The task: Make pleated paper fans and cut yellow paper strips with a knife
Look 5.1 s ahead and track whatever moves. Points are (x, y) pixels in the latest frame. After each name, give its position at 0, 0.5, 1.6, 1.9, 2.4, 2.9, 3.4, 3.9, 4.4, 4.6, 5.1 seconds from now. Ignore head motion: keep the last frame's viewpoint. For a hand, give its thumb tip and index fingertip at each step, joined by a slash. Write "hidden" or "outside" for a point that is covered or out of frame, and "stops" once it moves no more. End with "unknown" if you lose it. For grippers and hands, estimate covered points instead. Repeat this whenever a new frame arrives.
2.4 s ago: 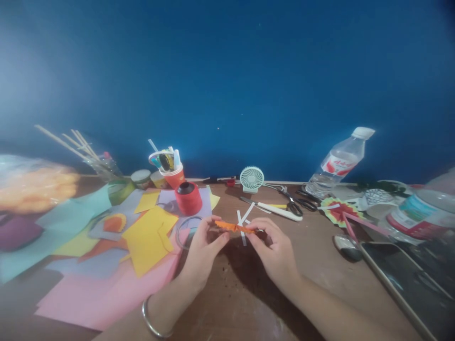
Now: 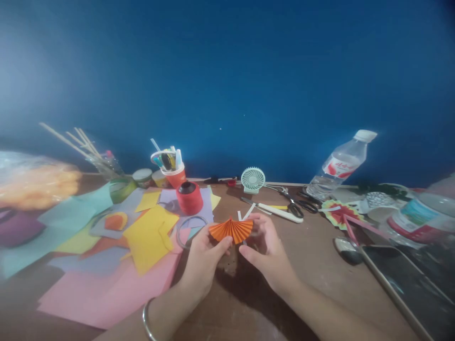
orange and yellow pleated paper fan: (232, 230) (234, 232) (236, 232) (236, 231) (236, 233) (235, 234) (236, 234) (237, 235) (236, 237) stops
left hand: (232, 236)/(229, 230) (236, 240)/(230, 228) (238, 242)/(236, 226) (236, 240)/(234, 227) (237, 241)/(234, 227) (234, 241)/(231, 230) (235, 242)/(236, 227) (237, 242)/(234, 232) (236, 244)/(234, 236) (237, 243)/(233, 234) (234, 245)/(232, 234)
right hand: (243, 247)/(248, 220) (238, 242)/(239, 229) (238, 243)/(238, 233) (238, 242)/(238, 232) (238, 243)/(239, 231) (239, 245)/(239, 234) (240, 243)/(245, 232) (240, 244)/(244, 233) (240, 243)/(244, 232) (239, 244)/(244, 233) (239, 247)/(242, 237)

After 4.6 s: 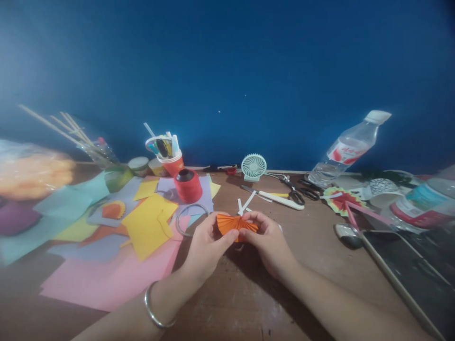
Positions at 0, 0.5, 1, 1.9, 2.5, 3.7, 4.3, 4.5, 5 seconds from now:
orange and yellow pleated paper fan: (237, 224) (237, 227) (237, 228) (237, 230) (236, 228) (224, 225) (229, 221) (234, 221) (237, 221)
left hand: (237, 230)/(233, 221) (234, 232)/(231, 221) (234, 228)/(232, 220) (233, 233)/(231, 220) (232, 225)/(228, 216) (232, 222)/(221, 218) (236, 226)/(227, 216) stops
right hand: (239, 231)/(244, 220) (239, 234)/(241, 224) (238, 232)/(242, 224) (238, 238)/(239, 226) (242, 228)/(246, 218) (235, 235)/(236, 237) (240, 227)/(244, 224) (243, 223)/(247, 219) (239, 230)/(240, 218)

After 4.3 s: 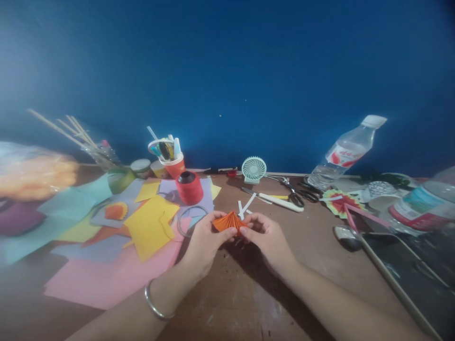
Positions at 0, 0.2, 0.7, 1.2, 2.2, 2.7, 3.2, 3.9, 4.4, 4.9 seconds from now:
orange and yellow pleated paper fan: (230, 223) (235, 222) (237, 222) (235, 223) (238, 234) (236, 234) (238, 231) (239, 232) (239, 229) (232, 222)
left hand: (236, 227)/(228, 217) (235, 225)/(228, 218) (235, 228)/(229, 220) (234, 225)/(229, 219) (237, 234)/(234, 228) (237, 237)/(235, 228) (237, 234)/(233, 223) (234, 231)/(239, 227) (232, 227)/(229, 223) (228, 219)/(222, 215)
right hand: (240, 228)/(244, 225) (244, 225)/(247, 220) (239, 231)/(240, 219) (244, 224)/(245, 217) (242, 234)/(241, 230) (240, 234)/(240, 229) (240, 230)/(241, 225) (240, 228)/(243, 224) (244, 225)/(246, 218) (247, 220)/(242, 219)

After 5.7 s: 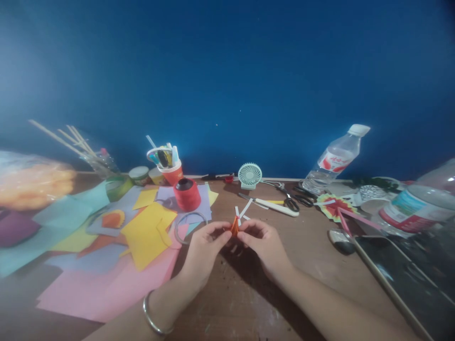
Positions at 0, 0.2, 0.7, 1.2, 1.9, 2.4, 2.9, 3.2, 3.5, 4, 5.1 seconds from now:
orange and yellow pleated paper fan: (235, 227) (234, 227) (233, 224) (233, 221) (231, 221) (229, 220) (230, 222) (228, 223) (227, 223) (229, 231) (233, 251)
left hand: (231, 233)/(231, 225) (232, 232)/(230, 226) (221, 222)/(219, 218) (218, 218)/(226, 216) (227, 226)/(223, 220) (221, 222)/(219, 219) (228, 227)/(225, 220) (232, 230)/(225, 220) (231, 228)/(225, 219) (229, 230)/(220, 214) (230, 240)/(235, 239)
right hand: (237, 235)/(242, 232) (238, 234)/(242, 230) (246, 222)/(248, 217) (251, 225)/(246, 227) (239, 229)/(239, 226) (241, 224)/(241, 229) (240, 227)/(237, 224) (239, 233)/(237, 235) (241, 228)/(239, 230) (240, 231)/(240, 237) (243, 228)/(241, 235)

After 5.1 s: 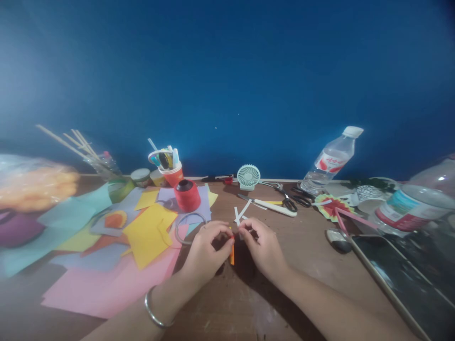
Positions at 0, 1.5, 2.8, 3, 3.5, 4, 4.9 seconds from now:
orange and yellow pleated paper fan: (232, 250) (235, 254) (232, 254) (234, 254) (229, 245) (239, 265) (228, 243)
black-handled scissors: (285, 199) (288, 196) (247, 219) (247, 219) (247, 218) (252, 215) (254, 222)
left hand: (229, 239)/(234, 238) (233, 243)/(237, 242) (234, 240)/(238, 232) (231, 239)/(240, 229) (228, 231)/(225, 210) (241, 247)/(240, 217) (226, 230)/(216, 221)
right hand: (241, 228)/(239, 234) (298, 204)/(301, 207) (257, 228)/(260, 208) (256, 229)/(259, 209) (256, 226)/(256, 208) (238, 223)/(240, 223) (272, 219)/(268, 222)

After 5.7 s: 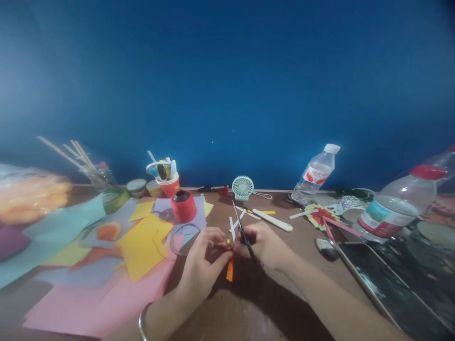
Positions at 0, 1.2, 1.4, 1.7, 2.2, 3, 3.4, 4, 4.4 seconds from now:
orange and yellow pleated paper fan: (230, 265) (228, 255) (225, 250) (222, 249) stops
black-handled scissors: (243, 235) (255, 224) (249, 238) (241, 241) (238, 243) (237, 244) (238, 243) (238, 244) (239, 236)
left hand: (228, 252)/(221, 245) (226, 241)/(225, 240) (222, 237)/(219, 234) (220, 234)/(216, 236) (222, 237)/(219, 237) (222, 237)/(218, 236) (222, 236)/(218, 237) (221, 236)/(216, 237) (219, 234)/(215, 235)
right hand: (237, 254)/(238, 253) (240, 233)/(244, 233) (244, 247)/(252, 240) (243, 252)/(254, 249) (246, 250)/(252, 253) (244, 249)/(250, 253) (243, 249)/(251, 252) (239, 249)/(251, 253) (238, 248)/(252, 249)

